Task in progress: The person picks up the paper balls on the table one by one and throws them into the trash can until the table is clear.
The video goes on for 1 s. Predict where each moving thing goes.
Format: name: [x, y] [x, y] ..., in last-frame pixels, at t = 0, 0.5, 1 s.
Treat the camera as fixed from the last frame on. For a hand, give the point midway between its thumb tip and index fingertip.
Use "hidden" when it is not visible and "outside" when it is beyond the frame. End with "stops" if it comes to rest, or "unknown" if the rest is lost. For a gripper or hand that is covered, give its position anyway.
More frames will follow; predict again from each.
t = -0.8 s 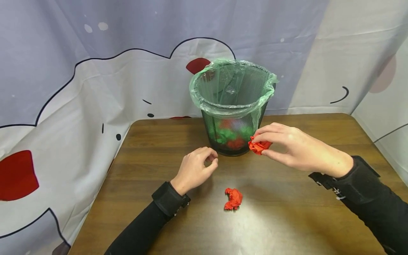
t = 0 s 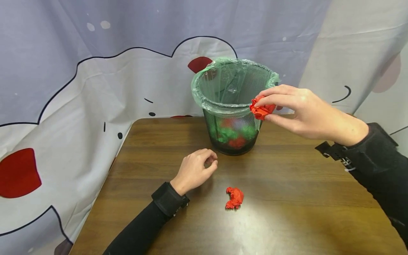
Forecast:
red crumpled paper ball: [261, 108] [261, 88] [255, 71]
right hand: [256, 114] [256, 93] [250, 75]

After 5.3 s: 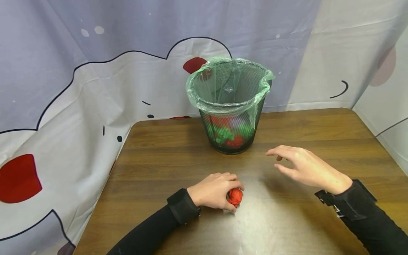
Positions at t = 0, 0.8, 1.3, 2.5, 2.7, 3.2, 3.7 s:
red crumpled paper ball: [235, 197] [233, 188] [227, 164] [210, 92] [211, 84] [211, 69] [213, 61]
left hand: [237, 198] [232, 189] [228, 164] [212, 91] [212, 82] [213, 66] [215, 58]

